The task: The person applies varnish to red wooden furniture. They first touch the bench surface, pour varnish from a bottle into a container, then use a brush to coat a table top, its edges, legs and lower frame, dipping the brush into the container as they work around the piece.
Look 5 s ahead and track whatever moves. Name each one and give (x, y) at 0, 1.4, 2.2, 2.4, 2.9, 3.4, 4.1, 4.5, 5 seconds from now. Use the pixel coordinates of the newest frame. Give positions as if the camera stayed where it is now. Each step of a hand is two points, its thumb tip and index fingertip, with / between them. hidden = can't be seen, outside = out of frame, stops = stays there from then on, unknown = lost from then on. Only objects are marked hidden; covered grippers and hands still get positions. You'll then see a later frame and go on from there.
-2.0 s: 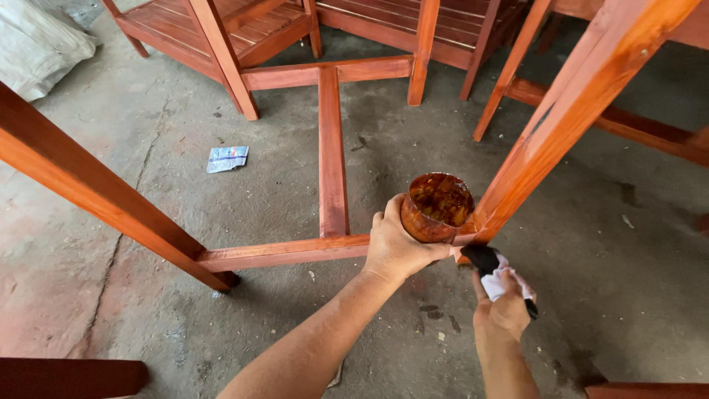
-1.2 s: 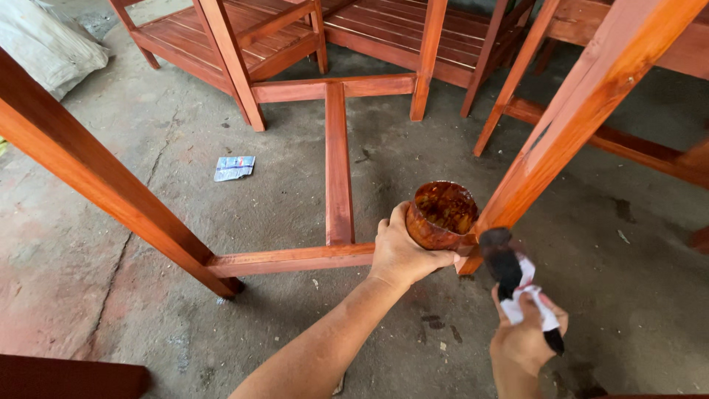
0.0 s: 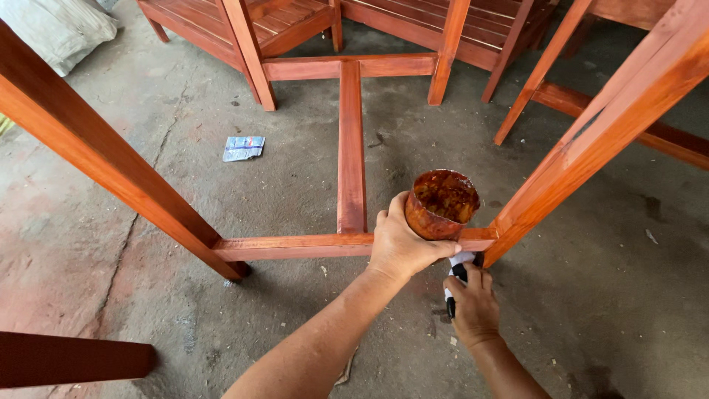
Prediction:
varnish-stained round container: (441, 205) (435, 199) (438, 178) (431, 166) (422, 149) (426, 149) (390, 156) (419, 135) (446, 155)
black paintbrush wrapped in white cloth: (459, 277) (461, 278) (476, 239) (486, 223) (566, 105) (597, 39) (474, 233) (529, 167) (670, 31)
left hand: (455, 250)/(405, 191) (451, 246)/(398, 185) (455, 228)/(399, 165) (451, 217)/(395, 153) (448, 197)/(384, 131) (450, 199)/(391, 135) (411, 201)/(363, 145) (439, 186)/(383, 118) (461, 215)/(422, 107)
right hand: (444, 286)/(443, 275) (448, 301)/(445, 290) (468, 247)/(467, 233) (479, 226)/(482, 209) (565, 117)/(559, 96) (589, 93)/(567, 67) (466, 258)/(460, 225) (532, 175)/(526, 144) (620, 82)/(639, 37)

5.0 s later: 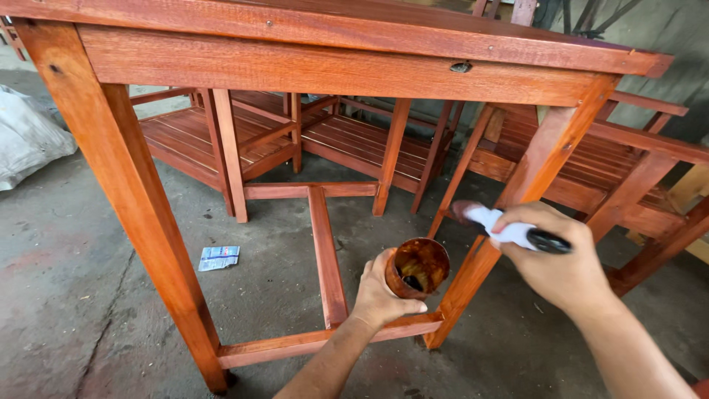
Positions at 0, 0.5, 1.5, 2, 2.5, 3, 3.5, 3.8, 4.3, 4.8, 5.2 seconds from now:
varnish-stained round container: (417, 269) (421, 286) (421, 271) (402, 248) (412, 229) (416, 234) (403, 241) (414, 234) (410, 235) (392, 250) (372, 260)
black paintbrush wrapped in white cloth: (505, 227) (436, 291) (510, 193) (468, 242) (518, 143) (520, 166) (475, 245) (523, 179) (522, 177) (471, 253) (448, 295)
left hand: (431, 307)/(397, 239) (438, 328)/(409, 250) (437, 306)/(400, 251) (418, 283)/(381, 226) (429, 263)/(392, 207) (434, 268)/(397, 214) (422, 274)/(382, 220) (434, 266)/(392, 210) (433, 265)/(391, 213) (410, 280)/(372, 231) (386, 291)/(356, 247)
right hand: (494, 243)/(496, 229) (434, 306)/(428, 294) (502, 231)/(491, 222) (472, 259)/(458, 242) (512, 166)/(498, 159) (512, 195)/(501, 187) (474, 267)/(462, 258) (527, 209)/(509, 202) (522, 206)/(510, 197) (466, 275)/(461, 267) (441, 320)/(433, 306)

